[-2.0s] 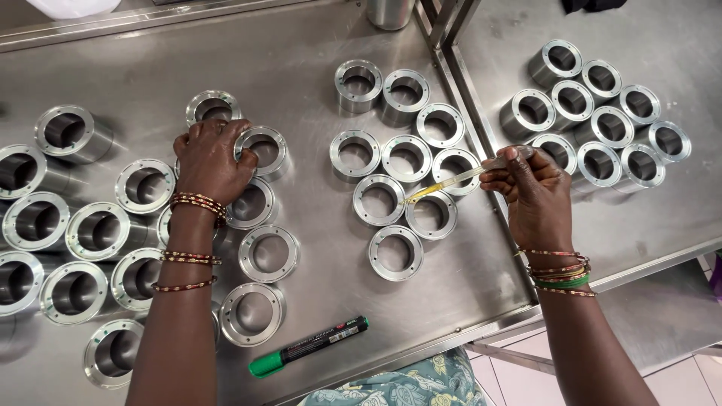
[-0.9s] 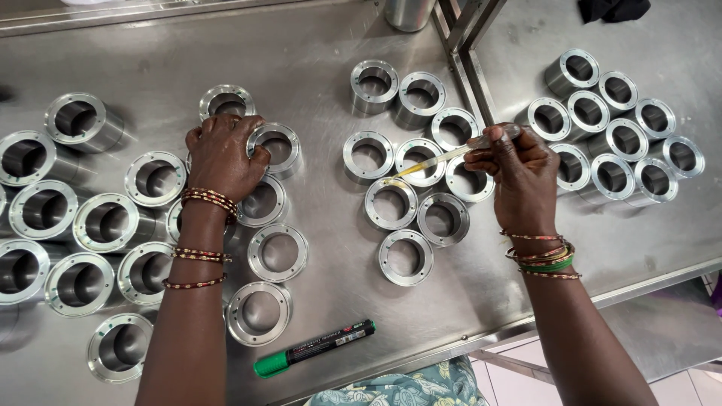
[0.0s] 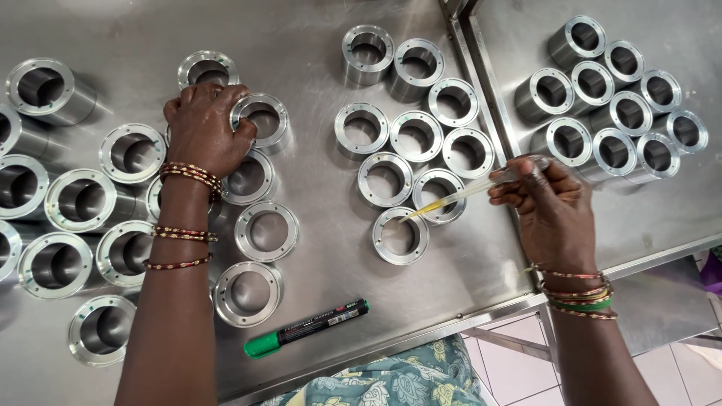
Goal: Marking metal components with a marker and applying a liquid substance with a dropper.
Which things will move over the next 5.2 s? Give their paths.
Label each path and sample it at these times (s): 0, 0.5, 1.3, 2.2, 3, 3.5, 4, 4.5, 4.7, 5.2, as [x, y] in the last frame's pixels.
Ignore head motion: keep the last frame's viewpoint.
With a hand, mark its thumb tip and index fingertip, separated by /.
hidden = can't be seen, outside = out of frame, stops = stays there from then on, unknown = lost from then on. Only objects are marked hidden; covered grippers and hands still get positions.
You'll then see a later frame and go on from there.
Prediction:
clear plastic dropper: [474, 188] [491, 184] [521, 191] [531, 156] [541, 142] [573, 118] [589, 134] [597, 136] [569, 110] [580, 86]
right hand: [526, 168]/[515, 166] [544, 163]/[532, 162] [583, 171]/[568, 168] [589, 138]/[576, 138] [614, 124]/[599, 125] [648, 106]/[630, 108] [659, 121]/[643, 122] [664, 126]/[648, 126] [642, 94]/[627, 97] [646, 71]/[628, 76]

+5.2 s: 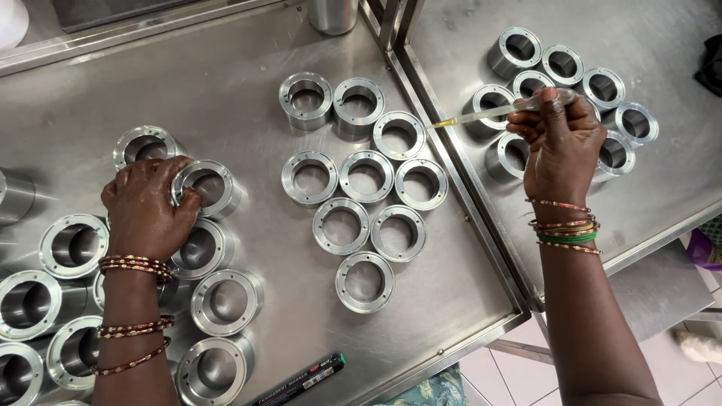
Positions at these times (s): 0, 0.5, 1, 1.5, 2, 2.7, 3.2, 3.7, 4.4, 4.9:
clear plastic dropper: [499, 111] [481, 100] [452, 91] [416, 86] [401, 62] [444, 74] [380, 74] [353, 68] [383, 53] [384, 59]
right hand: [551, 90]/[539, 95] [537, 77]/[526, 81] [493, 70]/[484, 76] [457, 57]/[450, 65] [441, 30]/[437, 39] [485, 47]/[479, 54] [418, 44]/[413, 53] [388, 36]/[383, 45] [417, 22]/[414, 29] [416, 28]/[414, 35]

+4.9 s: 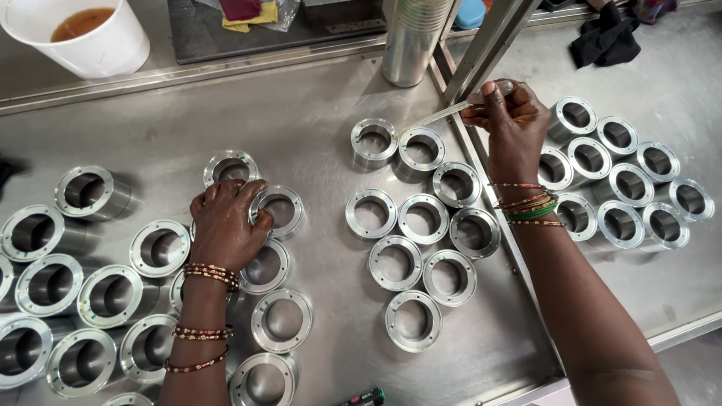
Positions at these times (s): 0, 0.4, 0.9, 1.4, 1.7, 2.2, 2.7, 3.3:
clear plastic dropper: [456, 108] [442, 145] [424, 165] [422, 192] [449, 174] [443, 174] [432, 181] [463, 157]
right hand: [490, 85]/[486, 90] [482, 122]/[474, 125] [454, 143]/[445, 145] [449, 168]/[442, 169] [481, 151]/[473, 150] [470, 154]/[466, 150] [458, 164]/[454, 155] [487, 146]/[484, 150]

